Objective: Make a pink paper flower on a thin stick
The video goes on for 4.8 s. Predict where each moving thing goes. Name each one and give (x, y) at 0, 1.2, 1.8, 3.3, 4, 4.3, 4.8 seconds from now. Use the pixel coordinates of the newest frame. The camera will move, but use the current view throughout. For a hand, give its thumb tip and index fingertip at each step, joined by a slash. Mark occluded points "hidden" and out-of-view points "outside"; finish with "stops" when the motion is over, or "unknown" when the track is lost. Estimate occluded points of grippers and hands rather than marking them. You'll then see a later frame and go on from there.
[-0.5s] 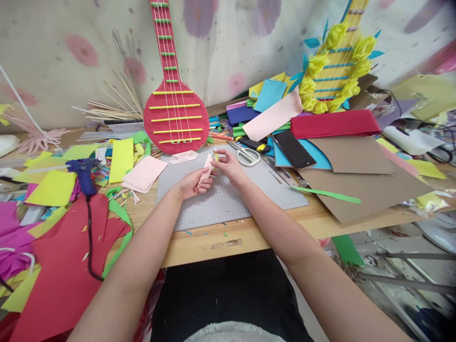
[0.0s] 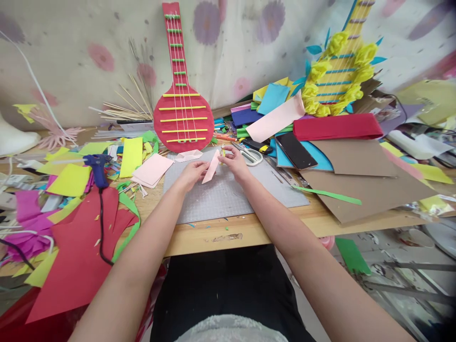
folded pink paper: (212, 167) (206, 166) (206, 166) (202, 164) (203, 165) (204, 166) (208, 161)
small spool of thread: (222, 153) (218, 168) stops
left hand: (212, 162)/(213, 165) (205, 165)/(204, 166) (206, 165)/(205, 166) (204, 163)/(203, 164) (207, 163)/(205, 165) (208, 163)/(206, 166) (208, 163)/(201, 165)
right hand: (217, 157)/(221, 150) (211, 168)/(208, 169) (209, 168)/(210, 170) stops

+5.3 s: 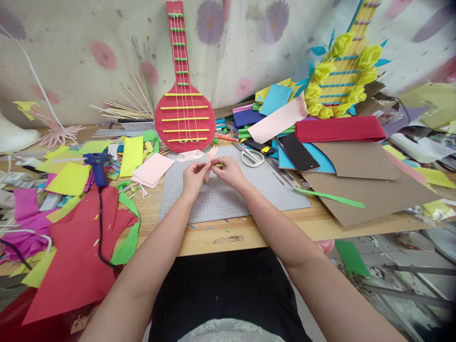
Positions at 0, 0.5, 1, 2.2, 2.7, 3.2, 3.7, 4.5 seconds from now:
small spool of thread: (219, 165) (219, 165) (223, 162) (223, 163) (221, 163) (222, 161) (228, 162) (225, 160)
right hand: (211, 166)/(209, 166) (213, 165)/(211, 163) (214, 163)/(211, 165) (213, 164)/(211, 163) (212, 162)/(211, 162) (213, 163)/(213, 159) (219, 161)/(219, 160) (218, 162)/(217, 161)

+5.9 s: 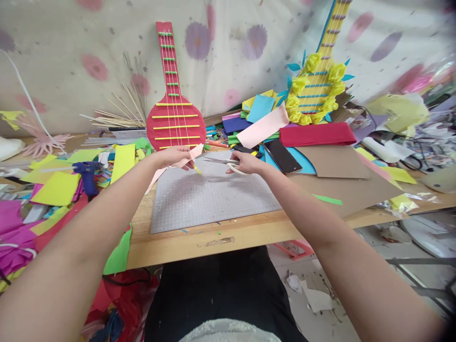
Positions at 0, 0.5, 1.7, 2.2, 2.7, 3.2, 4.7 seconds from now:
folded pink paper: (192, 155) (197, 160) (191, 165) (189, 167) (188, 165) (189, 163) (189, 175)
small spool of thread: (198, 171) (197, 177) (206, 176) (209, 172) (210, 171) (210, 172) (202, 170)
white-handled scissors: (229, 164) (221, 168) (232, 169) stops
left hand: (194, 160)/(195, 158) (197, 166)/(194, 163) (193, 166)/(193, 166) (194, 167)/(194, 168) (191, 166)/(190, 167) (193, 169)/(192, 169) (197, 172)/(198, 167)
right hand: (227, 174)/(233, 164) (220, 178)/(227, 167) (204, 173)/(209, 170) (201, 171)/(205, 169) (200, 172)/(207, 170) (199, 176)/(208, 170) (209, 170)/(209, 168)

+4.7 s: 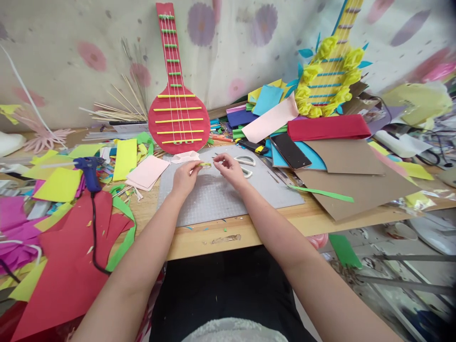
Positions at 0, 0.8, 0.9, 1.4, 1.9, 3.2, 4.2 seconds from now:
left hand: (201, 167)/(202, 162) (207, 173)/(202, 163) (207, 173)/(203, 164) (207, 174)/(204, 165) (208, 173)/(206, 169) (206, 169)/(204, 169) (201, 167)/(202, 168)

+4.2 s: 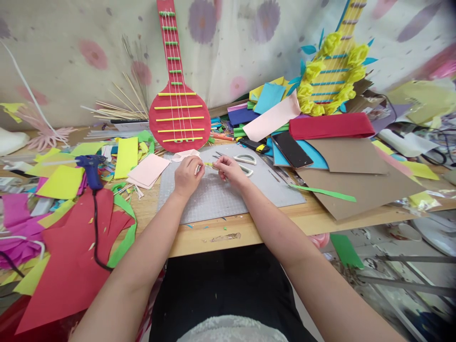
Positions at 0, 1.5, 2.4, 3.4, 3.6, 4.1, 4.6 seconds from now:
small spool of thread: (210, 165) (212, 166) (211, 166) (235, 146) stops
left hand: (202, 166)/(202, 166) (202, 170)/(210, 160) (199, 164)/(199, 163) (196, 168)/(189, 166) (198, 171)/(192, 167) (199, 167)/(193, 160) (206, 167)/(204, 169)
right hand: (212, 162)/(219, 165) (213, 161)/(220, 164) (211, 163)/(218, 166) (232, 148)/(232, 147) (217, 154)/(216, 154) (204, 157)/(209, 153) (204, 158)/(210, 156)

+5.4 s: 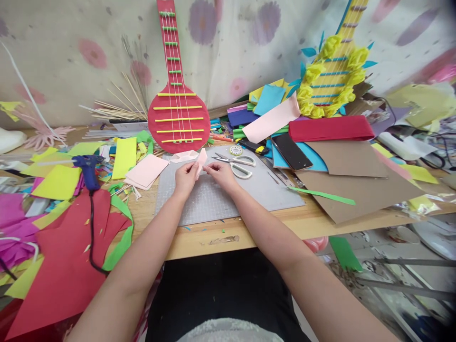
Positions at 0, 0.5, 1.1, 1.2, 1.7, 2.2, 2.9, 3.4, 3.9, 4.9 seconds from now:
folded pink paper: (200, 163) (206, 165) (209, 167) (208, 166) (206, 167) (204, 172) stops
red paper guitar: (178, 106) (178, 106) (178, 106) (178, 106) (178, 106) (178, 106) (176, 103) (210, 93) (214, 99) (212, 96)
left hand: (198, 163)/(201, 164) (201, 163)/(203, 162) (208, 173)/(208, 174) (207, 171)/(206, 174) (200, 170)/(198, 173) (172, 161)/(172, 157) (165, 149)/(161, 139) (193, 137)/(191, 125) (184, 137)/(182, 126) (159, 136)/(159, 137)
right hand: (203, 167)/(204, 172) (203, 168)/(209, 173) (209, 163)/(211, 166) (211, 162)/(212, 165) (214, 158)/(220, 164) (216, 161)/(220, 158) (207, 129)/(204, 130) (231, 127)/(231, 120) (233, 136)/(238, 126) (220, 150)/(214, 143)

